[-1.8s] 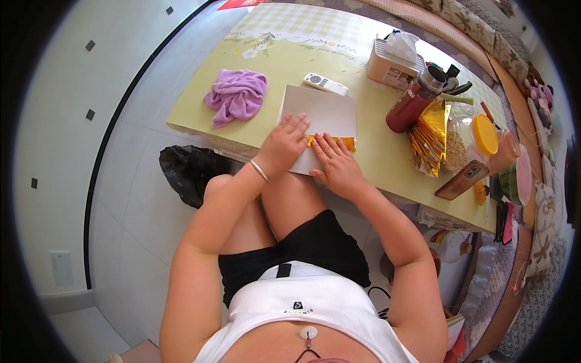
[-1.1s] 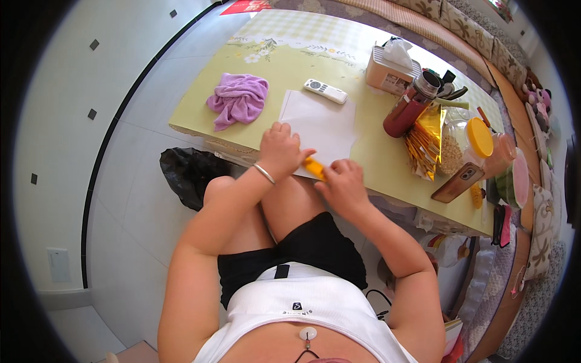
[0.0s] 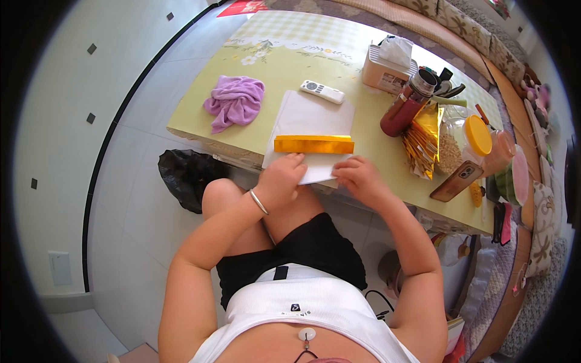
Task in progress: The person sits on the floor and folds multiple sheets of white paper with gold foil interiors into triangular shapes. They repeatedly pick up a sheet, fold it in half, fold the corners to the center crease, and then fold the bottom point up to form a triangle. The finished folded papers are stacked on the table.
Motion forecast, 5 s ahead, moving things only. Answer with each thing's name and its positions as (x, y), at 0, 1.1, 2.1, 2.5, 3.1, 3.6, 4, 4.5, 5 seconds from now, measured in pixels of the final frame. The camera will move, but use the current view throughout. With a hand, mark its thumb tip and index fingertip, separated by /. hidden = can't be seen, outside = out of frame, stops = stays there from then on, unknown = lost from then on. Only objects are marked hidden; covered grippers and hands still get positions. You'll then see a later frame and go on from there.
gold foil paper sheet: (314, 149) (311, 139) (313, 139) (317, 144) (306, 146) (306, 141) (306, 140) (306, 150) (312, 143)
left hand: (298, 187)/(305, 169) (324, 172)/(319, 142) (325, 183)/(321, 143) (294, 172)/(294, 135) (319, 166)/(314, 165) (314, 156)/(308, 158) (315, 155)/(308, 160) (282, 165)/(288, 153) (292, 163)/(296, 154)
right hand: (339, 182)/(337, 175) (332, 131)/(340, 132) (310, 172)/(320, 138) (333, 180)/(340, 151) (334, 161)/(336, 154) (317, 185)/(322, 154) (314, 191)/(323, 154) (322, 199)/(309, 170) (315, 166)/(324, 160)

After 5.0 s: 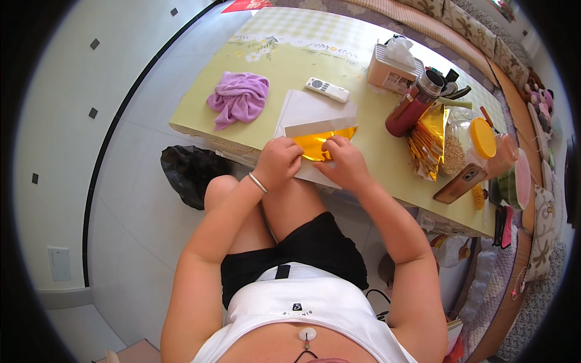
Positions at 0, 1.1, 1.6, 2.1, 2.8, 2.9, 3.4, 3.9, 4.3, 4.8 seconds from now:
gold foil paper sheet: (318, 142) (322, 139) (321, 143) (324, 143) (324, 146) (323, 145) (326, 170) (327, 174) (325, 149) (320, 151)
left hand: (297, 161)/(300, 152) (298, 138)/(293, 138) (309, 144)/(303, 142) (308, 136)/(309, 122) (300, 159)/(299, 140) (299, 161)/(297, 141) (300, 172)/(300, 161) (303, 173)/(305, 165) (291, 158)/(288, 155) (280, 159)/(279, 157)
right hand: (320, 164)/(329, 159) (320, 150)/(318, 135) (334, 144)/(334, 132) (341, 131)/(326, 118) (347, 152)/(345, 128) (347, 152)/(345, 128) (352, 180)/(351, 158) (361, 178)/(363, 170) (357, 159)/(366, 154) (355, 163)/(359, 157)

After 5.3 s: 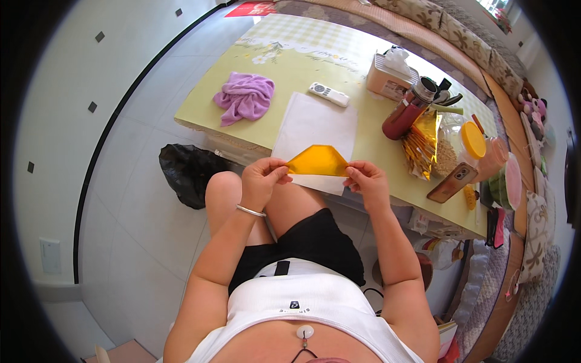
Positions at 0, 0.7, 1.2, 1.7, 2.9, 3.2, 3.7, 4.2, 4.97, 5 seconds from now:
gold foil paper sheet: (318, 162) (372, 163) (430, 122) stops
left hand: (283, 167)/(284, 162) (326, 190)/(328, 179) (309, 198)/(312, 194) (291, 187)/(294, 170) (293, 133)/(285, 123) (293, 132)/(284, 122) (292, 135)/(288, 120) (290, 137)/(287, 124) (292, 135)/(291, 128) (292, 135)/(291, 129)
right hand: (347, 168)/(345, 164) (407, 155)/(405, 152) (440, 101)/(439, 96) (432, 105)/(434, 106) (346, 142)/(349, 144) (348, 140)/(351, 144) (351, 140)/(356, 145) stops

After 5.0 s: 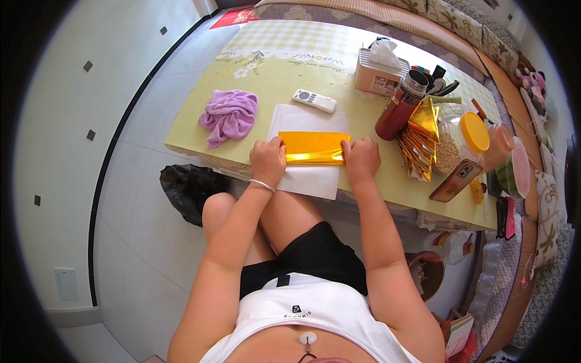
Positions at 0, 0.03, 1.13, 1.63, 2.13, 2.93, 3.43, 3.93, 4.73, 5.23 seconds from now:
gold foil paper sheet: (314, 149) (314, 149) (315, 149) (314, 147) (311, 148) (312, 161) (310, 157) (313, 155) (324, 169) (315, 160)
left hand: (283, 148)/(281, 141) (283, 148)/(281, 141) (302, 181)/(293, 147) (284, 146)/(285, 126) (283, 142)/(284, 140) (283, 151)/(277, 155) (281, 150)/(278, 148) (282, 153)/(281, 158) (299, 177)/(288, 162) (276, 159)/(276, 150)
right hand: (343, 143)/(352, 147) (343, 143)/(352, 147) (320, 191)/(334, 156) (343, 146)/(344, 134) (343, 144)/(341, 139) (346, 152)/(345, 156) (346, 146)/(345, 148) (346, 146)/(347, 150) (354, 156)/(362, 159) (349, 147)/(350, 150)

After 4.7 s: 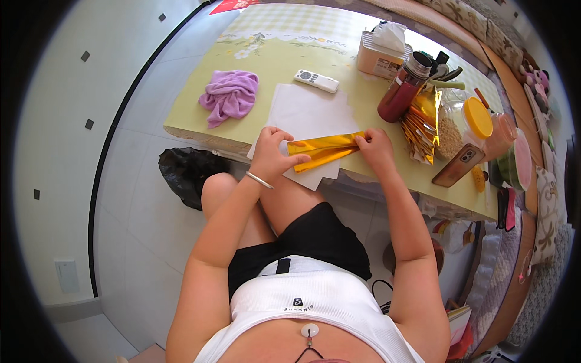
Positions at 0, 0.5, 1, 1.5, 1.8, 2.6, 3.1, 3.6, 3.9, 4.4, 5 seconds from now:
gold foil paper sheet: (325, 150) (316, 140) (323, 140) (327, 137) (326, 139) (324, 141) (326, 139) (324, 140) (330, 138) (321, 141) (316, 140)
white paper sheets: (307, 124) (307, 124) (307, 124) (307, 124) (307, 124) (307, 124) (307, 124) (307, 124) (307, 124) (307, 124) (340, 141)
left hand: (300, 157)/(289, 142) (277, 139)/(277, 130) (288, 139)/(291, 140) (295, 139)/(294, 141) (297, 142)/(289, 144) (299, 139)/(285, 140) (297, 141)/(286, 141) (296, 142)/(285, 142) (317, 161)/(318, 131) (308, 166)/(295, 131) (312, 141)/(314, 117)
right hand: (356, 137)/(364, 141) (351, 128)/(352, 131) (353, 128)/(352, 129) (356, 128)/(356, 134) (356, 134)/(363, 138) (358, 142)/(362, 143) (353, 140)/(355, 123) (317, 170)/(321, 138) (317, 171)/(321, 138) (346, 173)/(353, 146) (366, 173)/(361, 150)

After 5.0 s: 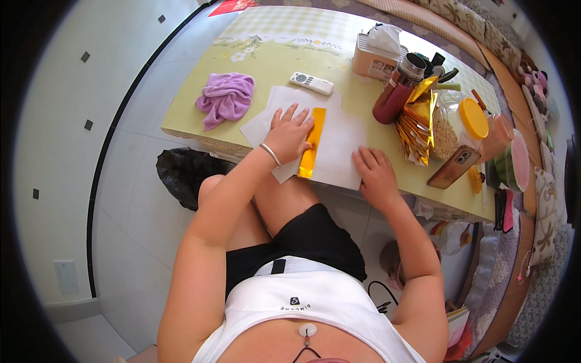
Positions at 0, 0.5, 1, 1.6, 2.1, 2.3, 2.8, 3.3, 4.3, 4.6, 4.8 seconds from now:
white paper sheets: (334, 143) (295, 109) stops
left hand: (308, 143)/(310, 120) (309, 186)/(310, 161) (293, 171)/(296, 163) (289, 165)/(288, 159) (285, 141)/(276, 128) (315, 169)/(311, 140) (319, 173)/(311, 138) (320, 173)/(313, 137) (299, 170)/(299, 136) (301, 164)/(307, 151) (306, 170)/(311, 153)
right hand: (361, 175)/(357, 152) (344, 172)/(343, 164) (338, 167)/(340, 163) (332, 150)/(335, 146) (334, 132)/(339, 131) (332, 130)/(338, 130) (340, 126)/(346, 130) (343, 126)/(348, 129) (345, 173)/(351, 144) (335, 183)/(332, 167) (339, 179)/(335, 165)

